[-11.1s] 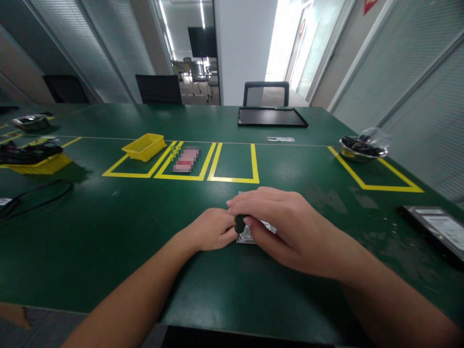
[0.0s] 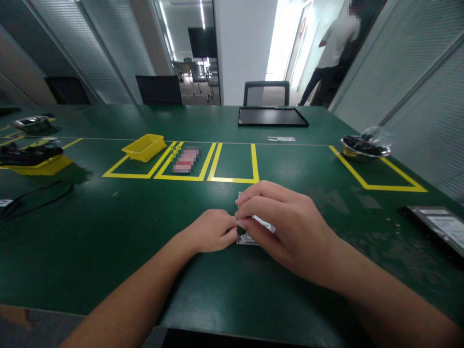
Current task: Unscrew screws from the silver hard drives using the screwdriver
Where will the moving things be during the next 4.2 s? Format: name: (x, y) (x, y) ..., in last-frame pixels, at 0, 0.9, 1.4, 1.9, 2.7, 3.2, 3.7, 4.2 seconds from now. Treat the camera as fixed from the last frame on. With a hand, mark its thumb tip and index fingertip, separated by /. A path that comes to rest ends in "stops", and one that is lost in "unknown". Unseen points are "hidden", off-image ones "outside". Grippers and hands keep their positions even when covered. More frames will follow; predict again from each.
right hand: (247, 221)/(241, 225) (249, 222)/(238, 226) (252, 222)/(238, 226) (247, 224)/(237, 224) (251, 225)/(236, 224) (250, 223)/(241, 224) (251, 220)/(237, 220) (253, 222)/(227, 209)

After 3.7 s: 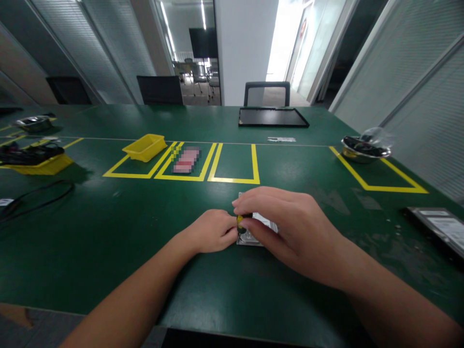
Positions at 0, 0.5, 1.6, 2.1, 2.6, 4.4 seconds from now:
right hand: (251, 221)/(238, 220) (254, 222)/(228, 210) (245, 222)/(235, 224) (249, 225)/(231, 219) (250, 222)/(235, 222) (240, 226)/(239, 216)

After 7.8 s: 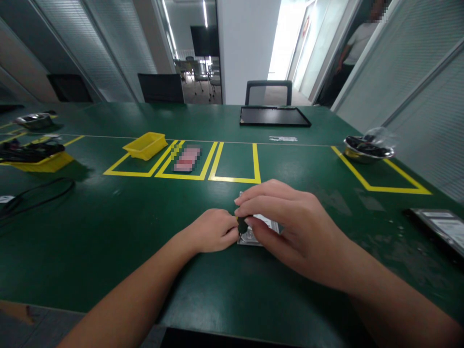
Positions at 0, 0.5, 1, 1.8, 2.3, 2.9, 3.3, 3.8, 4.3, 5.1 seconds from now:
right hand: (255, 221)/(240, 222) (259, 224)/(232, 217) (261, 221)/(232, 217) (258, 222)/(233, 220) (257, 221)/(236, 220) (256, 222)/(236, 218) (255, 223)/(236, 220) (252, 225)/(235, 220) (245, 227)/(237, 225) (253, 219)/(234, 213)

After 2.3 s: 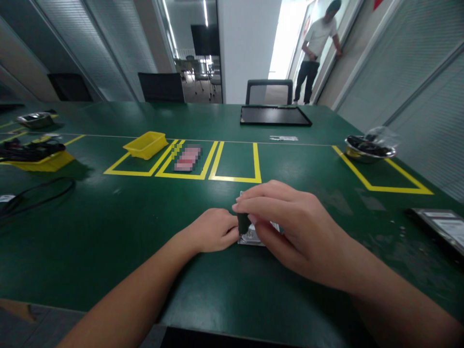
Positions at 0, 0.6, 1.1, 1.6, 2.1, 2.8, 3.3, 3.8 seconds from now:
right hand: (258, 221)/(237, 219) (257, 222)/(236, 218) (256, 222)/(237, 220) (253, 225)/(236, 220) (246, 227)/(237, 225) (254, 219)/(234, 213) (258, 222)/(240, 223) (250, 222)/(243, 223)

